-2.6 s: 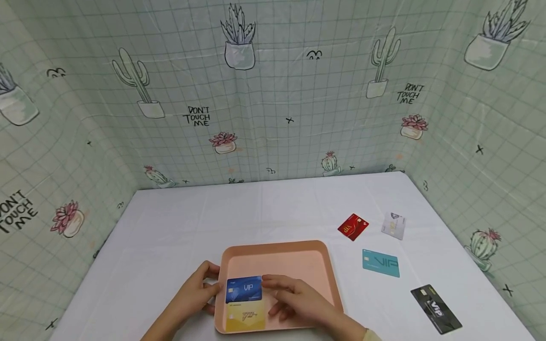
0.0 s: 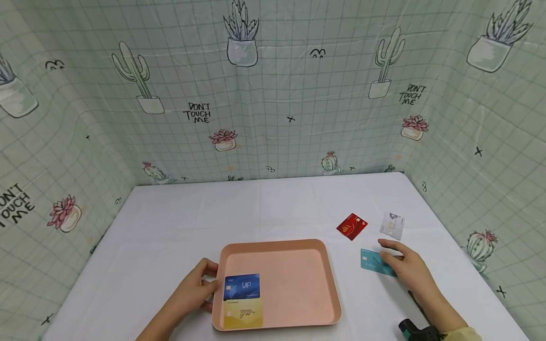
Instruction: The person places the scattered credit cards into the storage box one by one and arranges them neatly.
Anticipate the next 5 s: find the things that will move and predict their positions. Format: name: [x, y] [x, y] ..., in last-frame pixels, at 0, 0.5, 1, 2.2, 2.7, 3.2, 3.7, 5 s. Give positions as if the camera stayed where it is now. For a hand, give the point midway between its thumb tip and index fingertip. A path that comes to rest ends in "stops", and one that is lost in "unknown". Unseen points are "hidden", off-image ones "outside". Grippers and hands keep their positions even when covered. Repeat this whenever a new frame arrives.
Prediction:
teal VIP card: [378, 262] [378, 262] [378, 261] [381, 265] [377, 260] [375, 256] [371, 253] [331, 249]
right hand: [381, 244] [384, 249] [386, 260] [387, 269] [384, 264] [381, 261] [377, 258] [341, 251]

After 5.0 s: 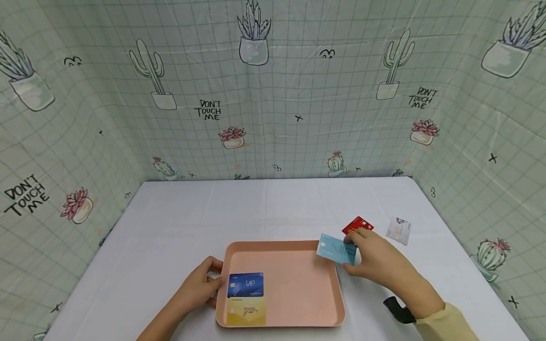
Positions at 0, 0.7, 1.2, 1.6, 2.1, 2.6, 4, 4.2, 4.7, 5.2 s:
teal VIP card: [337, 250] [319, 258] [307, 258] [300, 259] [295, 260] [295, 262] [270, 260] [267, 260] [257, 262] [251, 262]
right hand: [346, 253] [327, 260] [315, 260] [308, 260] [301, 263] [300, 264] [276, 263] [273, 263] [264, 264] [260, 264]

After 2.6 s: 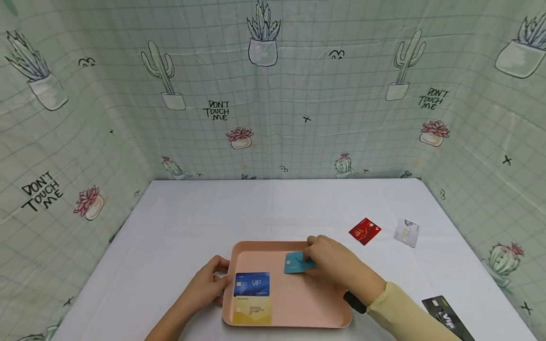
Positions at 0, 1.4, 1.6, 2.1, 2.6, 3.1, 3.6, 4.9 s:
teal VIP card: [302, 262] [276, 260] [273, 260] [264, 262] [257, 261] stops
right hand: [307, 265] [282, 263] [279, 263] [270, 264] [266, 264] [265, 263] [266, 263] [315, 243]

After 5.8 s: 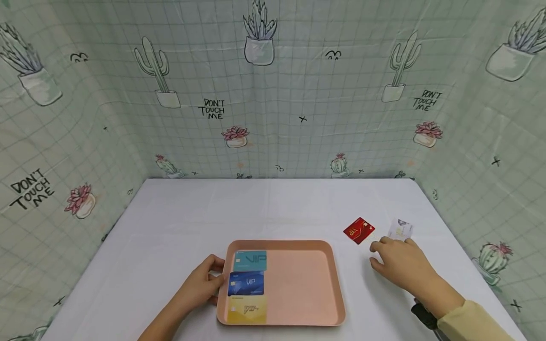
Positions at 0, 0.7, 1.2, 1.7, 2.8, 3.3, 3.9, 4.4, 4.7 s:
black VIP card: [436, 314] [436, 314] [428, 308] [421, 302] [369, 266] [345, 265] [321, 270] [313, 286] [314, 288]
right hand: [371, 255] [407, 283] unknown

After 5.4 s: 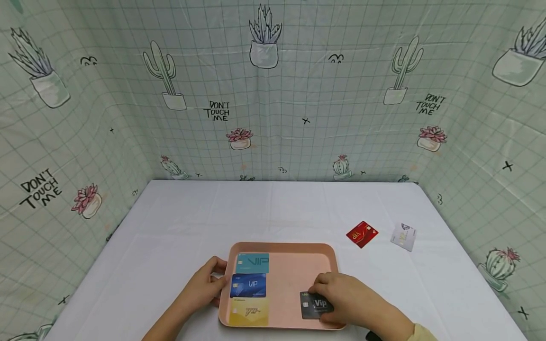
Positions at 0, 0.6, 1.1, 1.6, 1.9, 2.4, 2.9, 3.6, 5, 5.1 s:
right hand: [316, 304] [317, 310] [316, 310] [314, 311] [315, 311] [319, 296] [329, 267] [355, 245] stops

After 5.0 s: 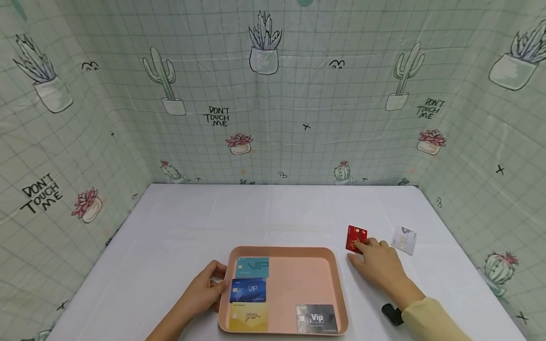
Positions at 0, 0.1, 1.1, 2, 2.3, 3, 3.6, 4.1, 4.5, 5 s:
red VIP card: [357, 240] [354, 241] [352, 250] [352, 248] [352, 248] [339, 249] [326, 257] [317, 267] [313, 275] [314, 282]
right hand: [352, 248] [351, 249] [359, 255] [358, 252] [358, 251] [346, 251] [334, 259] [324, 267] [320, 275] [320, 281]

